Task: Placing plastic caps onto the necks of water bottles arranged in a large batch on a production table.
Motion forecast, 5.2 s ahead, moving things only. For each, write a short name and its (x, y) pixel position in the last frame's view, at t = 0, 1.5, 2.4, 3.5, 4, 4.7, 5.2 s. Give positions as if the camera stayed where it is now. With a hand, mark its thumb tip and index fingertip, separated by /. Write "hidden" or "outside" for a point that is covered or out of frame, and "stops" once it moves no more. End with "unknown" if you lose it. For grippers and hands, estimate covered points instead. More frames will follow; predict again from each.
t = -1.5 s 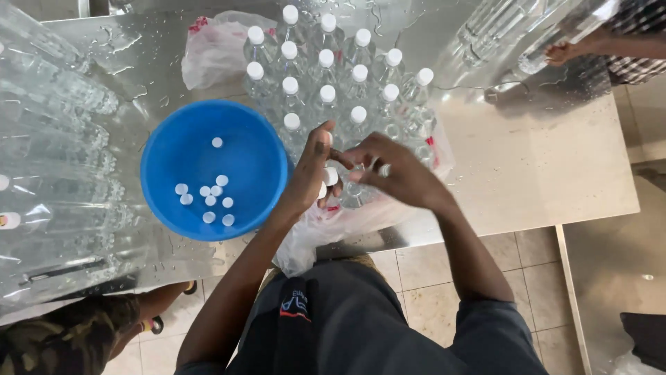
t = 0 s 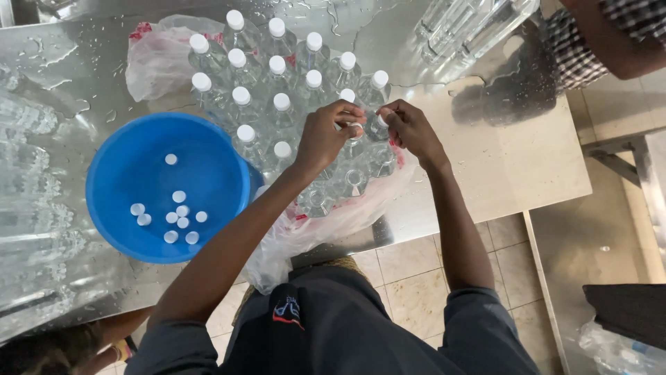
handful of white caps: (174, 218) (174, 218) (183, 232) (103, 231) (128, 216) (167, 210) (205, 209)
white bottle cap: hidden (362, 137) (344, 140) stops
white bottle cap: hidden hidden hidden hidden (133, 204) (312, 201) (315, 200)
left hand: (363, 131)/(365, 117) (187, 178)/(160, 160) (204, 198)/(201, 202) (131, 183)/(158, 170) (127, 182)/(147, 172) (154, 194)/(173, 185) (193, 189)/(211, 179)
right hand: (386, 110)/(379, 116) (356, 136)/(356, 136) (191, 244)/(199, 206) (123, 212)/(111, 199) (146, 202)/(124, 192) (307, 203)/(308, 188) (316, 190)/(313, 191)

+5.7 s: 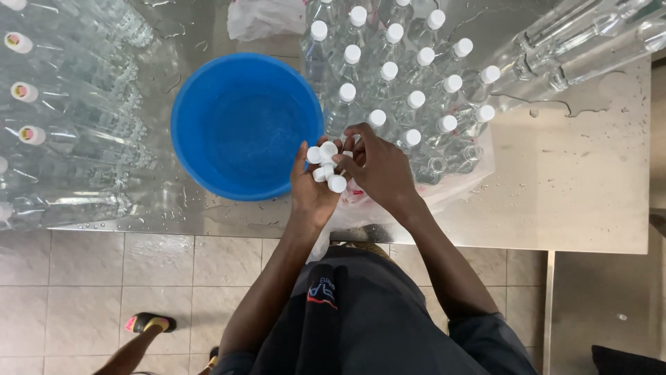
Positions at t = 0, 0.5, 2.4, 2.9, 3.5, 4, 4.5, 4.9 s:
handful of white caps: (327, 166) (318, 166) (330, 167) (345, 177) (301, 165) (280, 125) (228, 147) (226, 141)
white bottle cap: (348, 156) (436, 164) hidden (434, 159) stops
white bottle cap: hidden hidden hidden (367, 159) (478, 151) (476, 143) (473, 151) (466, 146)
left hand: (304, 141)/(324, 138) (300, 142)/(320, 141) (325, 135)/(340, 136) (345, 149)/(360, 150) (292, 129)/(312, 141) (297, 121)/(284, 108) (215, 123)/(227, 124) (222, 120)/(232, 123)
right hand: (341, 158)/(345, 139) (439, 159)/(434, 151) (447, 145)/(461, 131) (361, 162)/(364, 149) (487, 153)/(478, 143) (482, 137)/(475, 139) (484, 152)/(481, 145) (304, 188)/(302, 185)

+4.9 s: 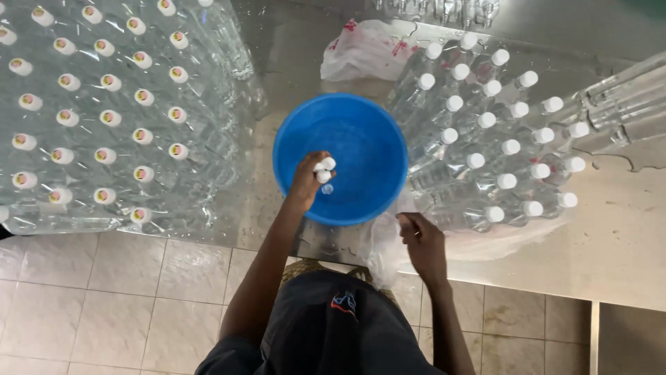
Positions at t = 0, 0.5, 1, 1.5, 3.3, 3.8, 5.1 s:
handful of white caps: (324, 170) (343, 185) (335, 196) (318, 168) (548, 155) outside outside
left hand: (323, 151)/(327, 153) (344, 194)/(338, 158) (341, 197)/(346, 192) (320, 147)/(336, 159) (524, 150)/(512, 142) (655, 160)/(645, 155) (660, 163)/(645, 161)
right hand: (403, 220)/(397, 217) (349, 199)/(367, 171) (335, 204)/(338, 183) (308, 171)/(314, 155) outside outside outside

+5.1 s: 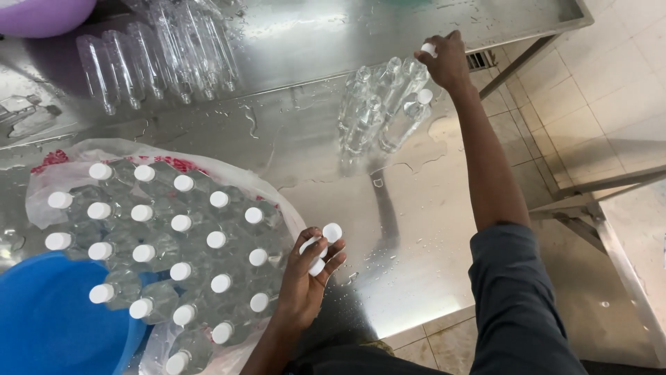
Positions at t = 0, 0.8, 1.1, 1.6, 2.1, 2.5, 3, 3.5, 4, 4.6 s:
handful of white caps: (319, 249) (329, 247) (325, 246) (324, 253) (321, 255) (326, 262) (328, 269) (318, 272) (314, 261) (311, 265)
white bottle cap: hidden hidden (339, 221) (380, 95) (372, 99) (368, 98) (363, 97) stops
white bottle cap: hidden hidden hidden hidden hidden hidden (326, 227) (356, 66) stops
left hand: (323, 240)/(317, 237) (335, 239)/(330, 237) (336, 229)/(332, 227) (306, 227)/(330, 236) (309, 230)/(330, 235) (302, 236)/(331, 252) (307, 238)/(350, 249) (325, 254)/(326, 251) (317, 246)/(318, 245) (298, 235)/(325, 232)
right hand: (413, 53)/(425, 42) (418, 49)/(432, 46) (343, 223)/(331, 210) (365, 97)/(372, 86) (373, 104)/(369, 98) (330, 101)/(345, 89) (324, 233)/(308, 220) (352, 57)/(352, 60) (353, 60)/(351, 69) (316, 227)/(302, 217)

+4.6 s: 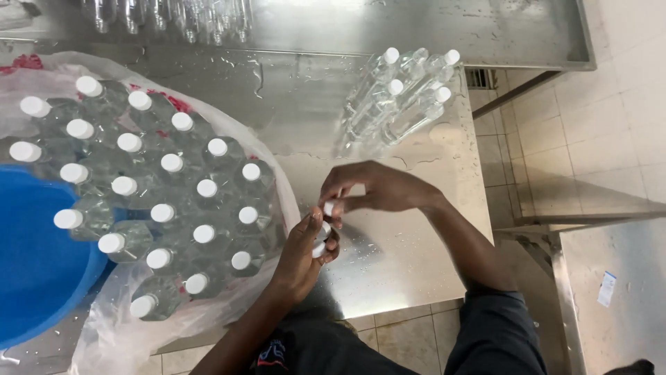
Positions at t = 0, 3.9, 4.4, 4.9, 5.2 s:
blue plastic basin: (36, 255) outside outside outside outside
pair of white caps: hidden outside (21, 10) outside outside
bunch of empty clear bottles: (172, 18) (172, 18) (172, 18) (172, 18) outside
left hand: (316, 206)/(339, 209) outside (26, 42)/(17, 41) outside outside

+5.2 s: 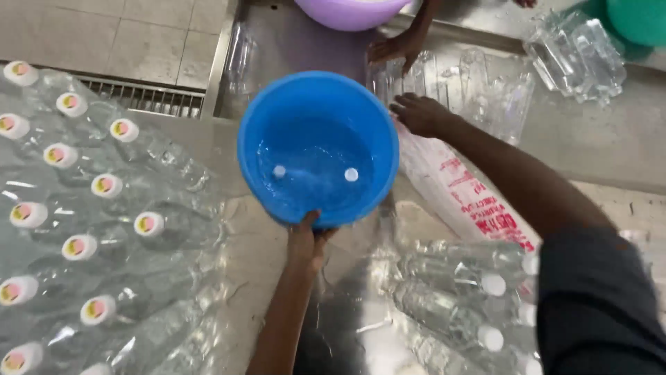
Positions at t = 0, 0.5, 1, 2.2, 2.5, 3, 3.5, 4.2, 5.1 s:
blue plastic basin: (317, 149) (317, 121) (334, 99) (325, 110) (322, 111) (311, 72) (330, 62) (388, 79) (386, 123)
pair of white caps: (315, 173) (321, 140) (345, 86) (342, 96) (342, 98) (497, 65) (497, 68) (418, 105) (398, 139)
bunch of empty clear bottles: (453, 94) (541, 121) (607, 121) (621, 140) stops
left hand: (321, 205)/(299, 192) (327, 178)/(307, 168) (329, 124)/(307, 124) (271, 149)/(266, 129) (263, 119)/(260, 103) (284, 55)/(268, 21) (319, 76)/(344, 26) (332, 100)/(323, 56) (344, 231)/(330, 213)
right hand: (400, 123)/(388, 107) (451, 133)/(440, 122) (522, 111)/(515, 107) (280, 128)/(269, 109) (343, 108)/(335, 102) (491, 75)/(481, 68) (491, 82)/(485, 74) (419, 115)/(403, 107) outside

